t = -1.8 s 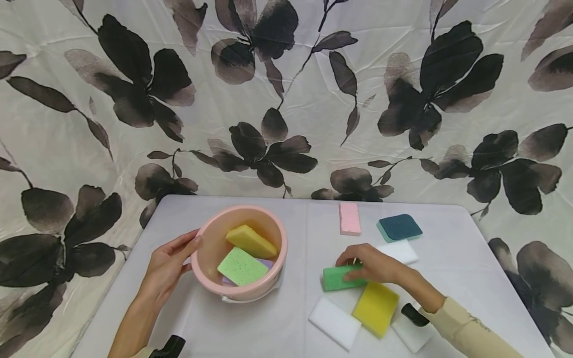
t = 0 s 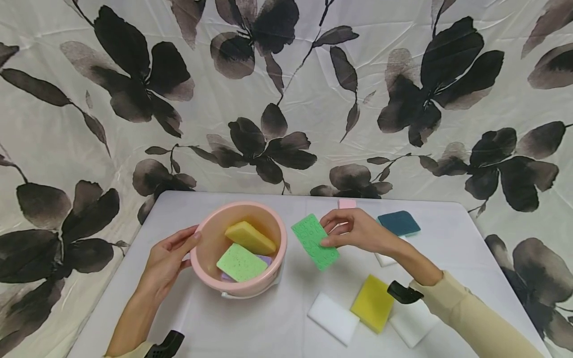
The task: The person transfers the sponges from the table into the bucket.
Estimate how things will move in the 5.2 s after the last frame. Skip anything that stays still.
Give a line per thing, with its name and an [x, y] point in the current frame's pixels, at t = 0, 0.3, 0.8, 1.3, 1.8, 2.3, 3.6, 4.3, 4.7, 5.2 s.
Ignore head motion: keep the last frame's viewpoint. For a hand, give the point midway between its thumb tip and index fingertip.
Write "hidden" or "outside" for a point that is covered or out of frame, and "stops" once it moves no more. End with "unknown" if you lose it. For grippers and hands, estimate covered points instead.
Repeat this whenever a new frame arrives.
bright green sponge: [315, 242] [303, 237] [282, 231] [264, 231] [245, 239] [232, 254] [239, 262] stops
right hand: [313, 234] [301, 229] [280, 223] [262, 223] [243, 231] [229, 247] [235, 251] [248, 235] [266, 229] [288, 233]

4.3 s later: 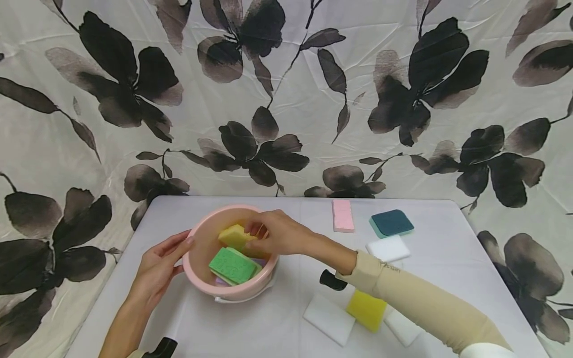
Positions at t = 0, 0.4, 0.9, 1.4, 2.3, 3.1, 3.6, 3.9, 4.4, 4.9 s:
white sponge: [329, 319] [329, 319] [329, 319] [329, 319] [329, 319] [329, 319] [326, 320] [323, 311] [317, 299] [311, 285]
right hand: [241, 239] [259, 232] [281, 236] [295, 252] [307, 285] [308, 304] [308, 299] [307, 289] [304, 275] [297, 260]

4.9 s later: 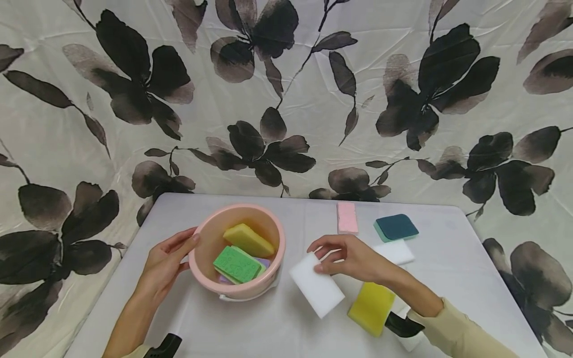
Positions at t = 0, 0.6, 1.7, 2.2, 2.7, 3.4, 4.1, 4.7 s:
white sponge: [317, 285] [298, 266] [253, 244] [242, 246] [233, 258] [233, 265] stops
right hand: [303, 260] [287, 241] [246, 221] [234, 226] [221, 239] [218, 251] [234, 248] [247, 239]

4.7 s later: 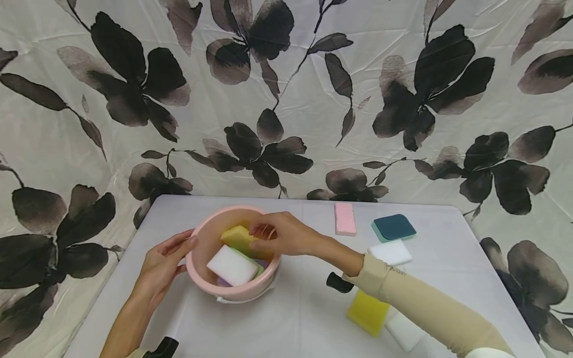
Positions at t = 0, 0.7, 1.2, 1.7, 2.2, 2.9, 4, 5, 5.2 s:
yellow sponge: [369, 312] [369, 312] [369, 312] [369, 312] [369, 312] [369, 312] [370, 311] [361, 298] [357, 294]
right hand: [245, 241] [268, 240] [291, 240] [315, 241] [334, 252] [353, 271] [358, 284] [360, 269] [358, 264]

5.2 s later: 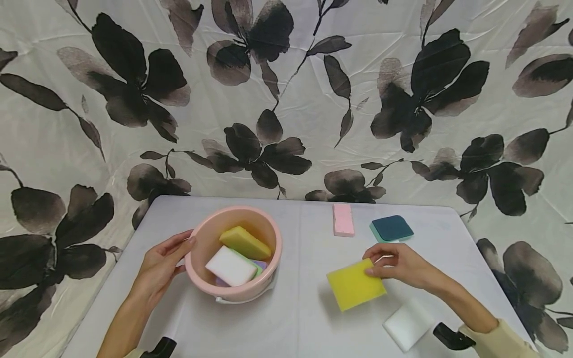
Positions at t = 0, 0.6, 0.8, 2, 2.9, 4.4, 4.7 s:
yellow sponge: [356, 284] [341, 265] [335, 260] [290, 231] [248, 238] [243, 258] [242, 258]
right hand: [357, 264] [344, 245] [338, 239] [294, 210] [250, 216] [243, 231] [251, 225]

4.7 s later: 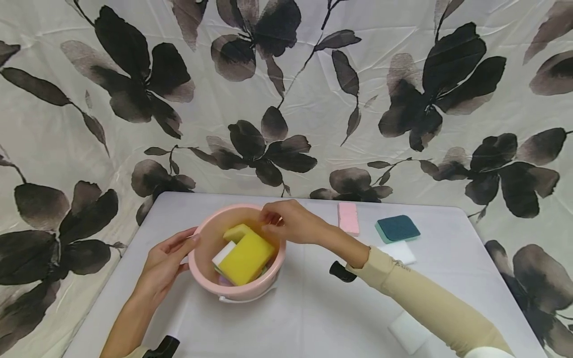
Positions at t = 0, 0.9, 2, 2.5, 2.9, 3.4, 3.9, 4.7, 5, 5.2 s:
pink sponge: [348, 218] [348, 218] [348, 218] [348, 218] [348, 218] [348, 218] [342, 216] [338, 218] stops
right hand: [255, 225] [295, 210] [326, 201] [332, 203] [337, 207] [341, 213] stops

